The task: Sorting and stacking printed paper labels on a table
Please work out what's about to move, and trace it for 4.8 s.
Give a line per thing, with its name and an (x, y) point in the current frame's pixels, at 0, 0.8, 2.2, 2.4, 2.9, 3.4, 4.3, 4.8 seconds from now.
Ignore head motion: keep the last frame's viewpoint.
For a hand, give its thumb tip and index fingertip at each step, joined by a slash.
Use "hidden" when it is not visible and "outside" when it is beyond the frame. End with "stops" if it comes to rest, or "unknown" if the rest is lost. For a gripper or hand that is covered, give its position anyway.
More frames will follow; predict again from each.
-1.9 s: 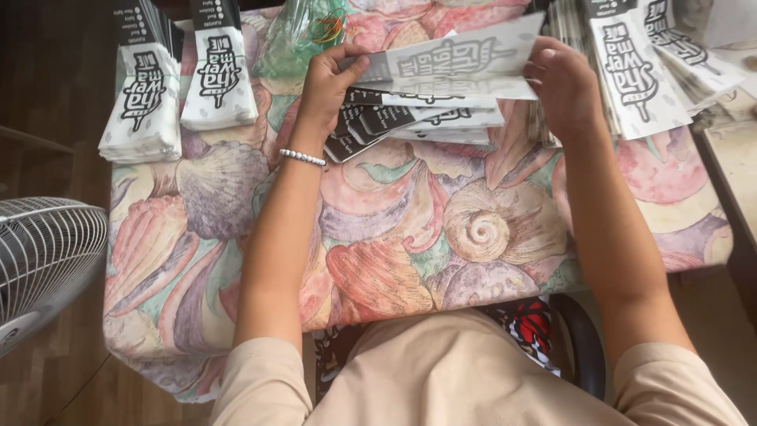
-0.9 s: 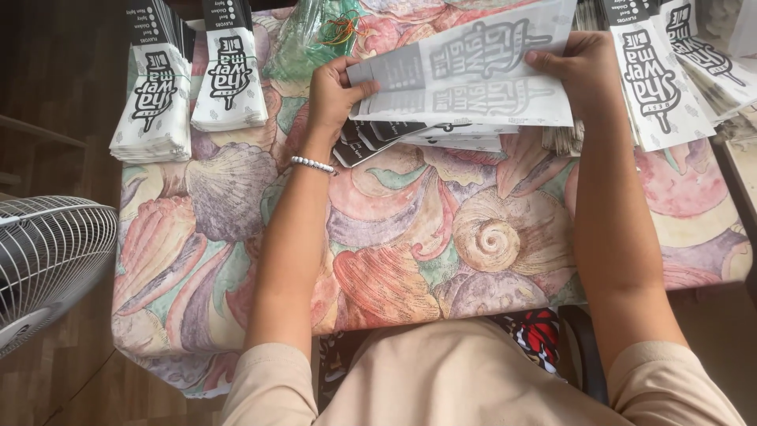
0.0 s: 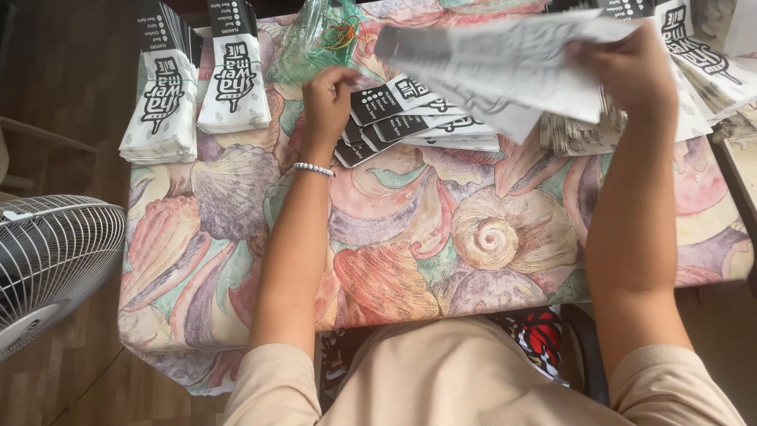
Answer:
printed white and black paper labels: (503, 65) (446, 103) (433, 130) (433, 130) hidden hidden hidden hidden
printed white and black paper labels: (644, 65) (644, 65) (686, 99) (676, 89) (516, 142) (476, 75) (509, 70) (486, 109)
left hand: (350, 82)/(363, 75) (367, 71)/(364, 82) (402, 146)/(412, 88) (405, 150)/(412, 89) (473, 142)/(476, 75) (403, 86)/(391, 70) (344, 125)/(368, 124) (379, 129)/(385, 113)
right hand: (573, 50)/(571, 52) (512, 88)/(501, 84) (685, 91)/(711, 82) (689, 74)/(712, 74) (533, 108)/(535, 107) (541, 54)/(564, 16) (596, 38)/(609, 25) (571, 51)/(573, 45)

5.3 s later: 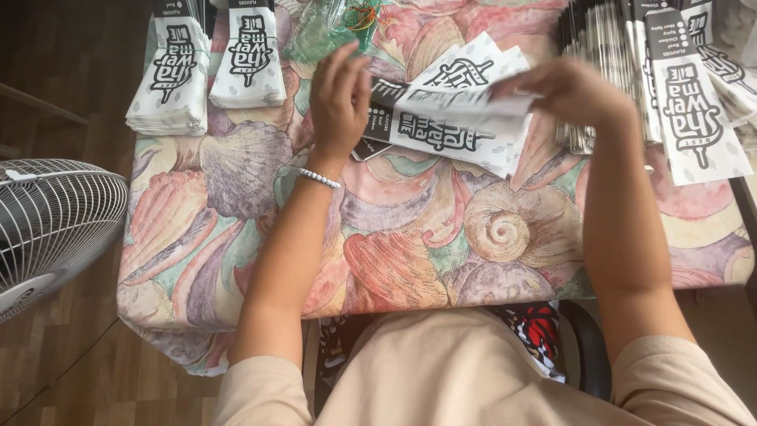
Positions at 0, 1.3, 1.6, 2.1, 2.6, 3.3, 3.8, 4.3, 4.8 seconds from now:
printed white and black paper labels: (691, 101) (672, 94) (675, 44) (499, 103) (482, 79) (561, 53) (493, 128) (449, 107) (454, 123)
printed white and black paper labels: hidden hidden hidden (664, 59) (664, 59) (664, 59) (664, 59) (664, 59) (653, 40)
left hand: (368, 76)/(375, 60) (415, 109)/(408, 80) (413, 95)/(407, 77) (479, 99)/(493, 72) (408, 83)/(395, 67) (378, 114)/(397, 116) (409, 113)/(412, 104) (418, 99)/(422, 59) (434, 119)/(432, 87)
right hand: (531, 107)/(498, 91) (611, 91)/(668, 93) (661, 82)/(655, 81) (508, 125)/(524, 113) (547, 61)/(570, 24) (654, 49)/(658, 47) (572, 97)/(560, 88) (524, 150)/(481, 120) (643, 94)/(655, 121)

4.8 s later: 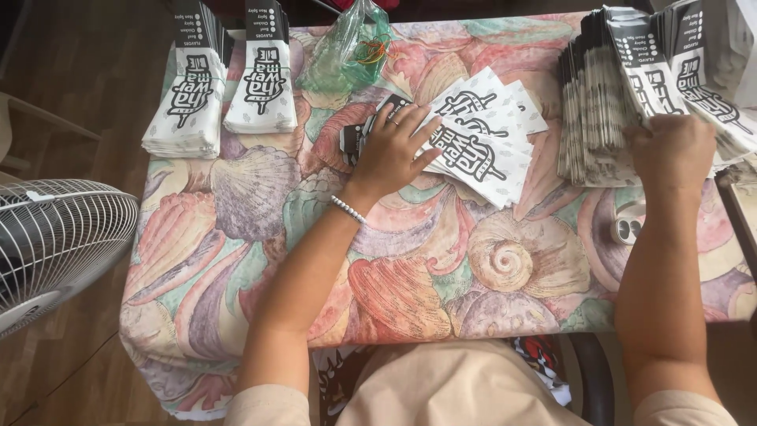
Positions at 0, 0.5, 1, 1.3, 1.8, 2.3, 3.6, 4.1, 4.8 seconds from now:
printed white and black paper labels: (651, 80) (470, 142) (478, 130) (481, 132) (503, 126) (550, 95) (460, 151) (460, 151) hidden
printed white and black paper labels: hidden (662, 103) (662, 103) (662, 103) (662, 103) hidden (658, 86) (472, 134) (481, 134)
left hand: (442, 149)/(440, 119) (428, 149)/(432, 125) (400, 126)/(401, 102) (396, 122)/(387, 105) (369, 131)/(390, 109) (398, 121)/(400, 118) (427, 131)/(424, 109) (427, 126)/(428, 103) (408, 123)/(400, 103)
right hand: (642, 129)/(654, 155) (510, 161)/(523, 143) (537, 112)/(545, 100) (553, 111)/(564, 100) (579, 107)/(581, 106) (612, 97)/(613, 94) (673, 123)/(655, 113) (516, 150)/(523, 131) (534, 119)/(541, 110)

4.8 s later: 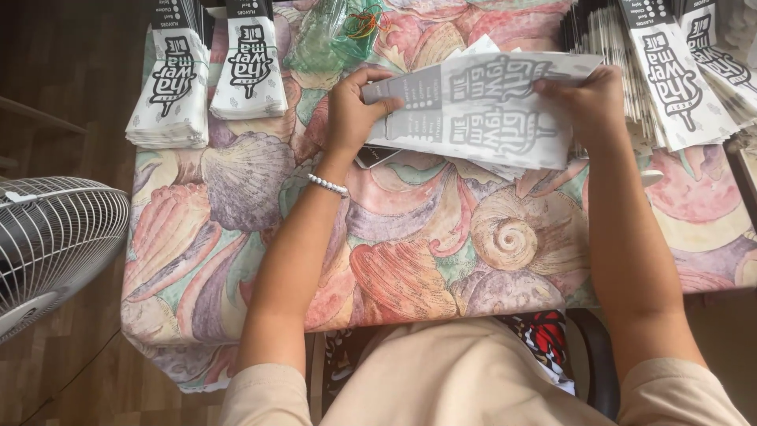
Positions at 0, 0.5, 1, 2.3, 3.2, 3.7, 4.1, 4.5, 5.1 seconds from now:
printed white and black paper labels: (479, 109) (543, 83) (530, 124) (464, 135) hidden hidden hidden hidden hidden
printed white and black paper labels: (669, 73) (669, 73) (669, 73) (544, 83) (494, 115) (543, 106) (504, 144) (513, 125) (549, 85)
left hand: (403, 101)/(393, 80) (374, 126)/(391, 120) (413, 124)/(413, 109) (422, 105)/(413, 63) (408, 103)/(397, 78) (362, 98)/(391, 106) (417, 115)/(423, 107) (383, 107)/(416, 89) (442, 207)/(448, 175)
right hand: (534, 90)/(541, 80) (607, 79)/(619, 76) (618, 85)/(618, 80) (582, 106)/(594, 100) (572, 98)/(583, 83) (625, 97)/(627, 105) (574, 108)/(577, 92) (593, 87)/(596, 74) (611, 79)/(623, 93)

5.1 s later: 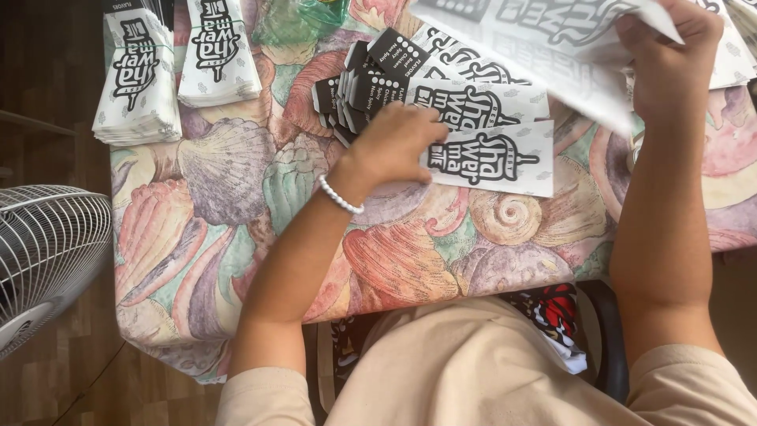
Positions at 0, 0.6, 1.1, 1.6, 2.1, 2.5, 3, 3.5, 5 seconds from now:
printed white and black paper labels: (544, 35) (463, 82) (463, 82) (463, 82) hidden hidden hidden hidden hidden
printed white and black paper labels: (701, 11) (701, 11) (655, 12) (468, 106) (487, 97) (562, 41) (521, 94) (526, 45) hidden
printed white and black paper labels: hidden hidden hidden (688, 23) (688, 23) (688, 23) (688, 23) hidden (498, 96)
left hand: (435, 184)/(440, 149) (463, 142)/(469, 75) (453, 98)/(449, 66) (424, 84)/(428, 77) (412, 76)/(393, 58) (362, 81)/(386, 85) (408, 96)/(419, 77) (415, 85)/(405, 81) (427, 94)/(430, 82)
right hand: (617, 22)/(631, 37) (577, 39)/outside (657, 17)/(644, 22) (528, 127)/(533, 75) (562, 57)/(582, 40) (657, 9)/(679, 4) (601, 43)/(603, 36) (624, 29)/(619, 37) (549, 118)/(564, 63)

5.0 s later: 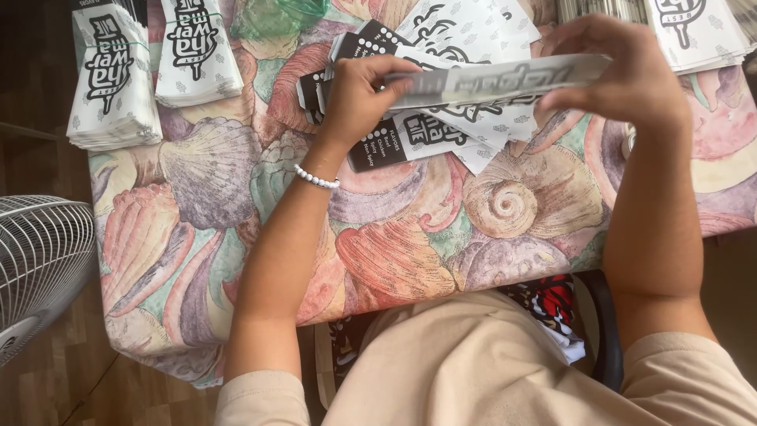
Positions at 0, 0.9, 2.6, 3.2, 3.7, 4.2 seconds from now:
printed white and black paper labels: (491, 83) (528, 55) (459, 108) (459, 108) hidden hidden
printed white and black paper labels: (686, 18) hidden hidden (478, 92) (488, 76) (504, 57)
left hand: (417, 82)/(420, 70) (348, 60)/(359, 60) (436, 95)/(437, 56) (425, 82)/(417, 46) (402, 61)/(378, 61) (372, 52)/(358, 42)
right hand: (544, 103)/(558, 45) (644, 12)/(658, 1) unknown

